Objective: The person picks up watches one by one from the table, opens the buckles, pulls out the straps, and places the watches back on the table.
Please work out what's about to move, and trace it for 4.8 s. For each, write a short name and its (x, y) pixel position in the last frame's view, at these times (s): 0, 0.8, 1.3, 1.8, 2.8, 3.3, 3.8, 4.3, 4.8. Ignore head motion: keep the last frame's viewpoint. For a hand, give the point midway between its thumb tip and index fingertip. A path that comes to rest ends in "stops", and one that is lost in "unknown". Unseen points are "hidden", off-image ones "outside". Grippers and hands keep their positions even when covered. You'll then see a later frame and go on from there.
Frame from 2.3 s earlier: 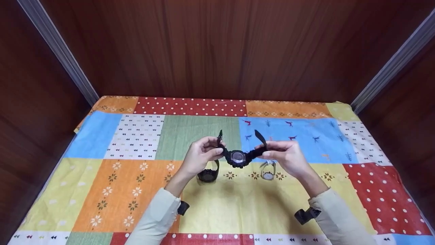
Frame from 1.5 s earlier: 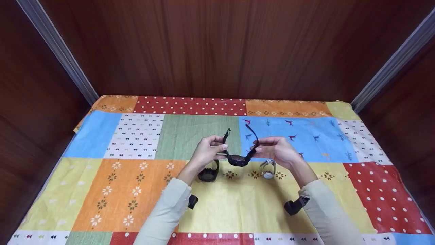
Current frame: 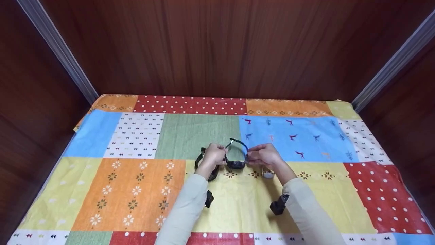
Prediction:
white-strap watch with rose gold case: (268, 174) (268, 174) (268, 174) (268, 174) (268, 174) (268, 174) (269, 171) (268, 169) (255, 162)
left hand: (230, 146) (230, 150) (228, 150) (232, 151) (260, 162) (265, 167) (267, 168) (264, 168) (251, 160)
right hand: (252, 150) (253, 151) (255, 150) (270, 149) (284, 161) (282, 166) (280, 167) (279, 165) (267, 157)

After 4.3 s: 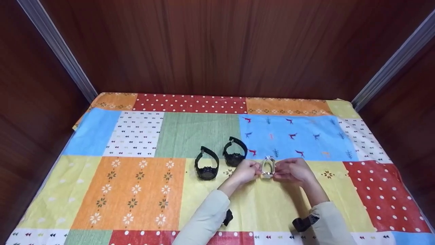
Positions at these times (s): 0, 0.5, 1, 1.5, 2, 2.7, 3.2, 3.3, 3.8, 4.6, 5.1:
white-strap watch with rose gold case: (268, 168) (255, 161) (240, 156) (238, 155) (237, 154) (238, 150) (237, 152) (237, 154) (237, 156) stops
left hand: (264, 167) (251, 158) (236, 153) (233, 152) (235, 151) (239, 145) (238, 146) (238, 147) (244, 147) stops
right hand: (278, 164) (267, 156) (253, 150) (250, 149) (248, 148) (250, 145) (248, 144) (248, 144) (245, 147) stops

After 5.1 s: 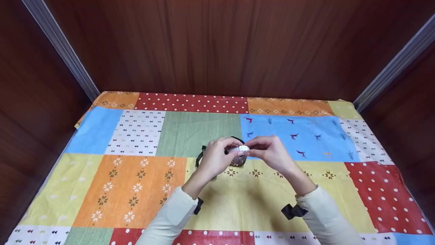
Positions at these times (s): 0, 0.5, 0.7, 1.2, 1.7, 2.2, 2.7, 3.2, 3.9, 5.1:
left hand: (247, 147) (244, 148) (242, 149) (238, 153) (238, 151) (246, 150) stops

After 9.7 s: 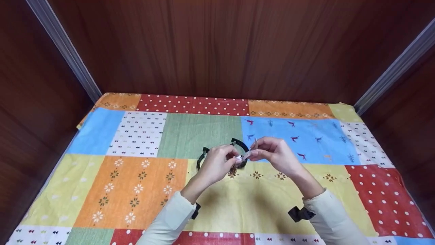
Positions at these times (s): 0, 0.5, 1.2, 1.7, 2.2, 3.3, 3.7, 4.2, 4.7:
left hand: (244, 156) (245, 156) (246, 158) (246, 160) (245, 157) (245, 155) (243, 155) (240, 151) (235, 147)
right hand: (254, 149) (254, 151) (253, 152) (254, 152) (254, 149) (246, 157) (247, 159) (250, 157) (256, 155)

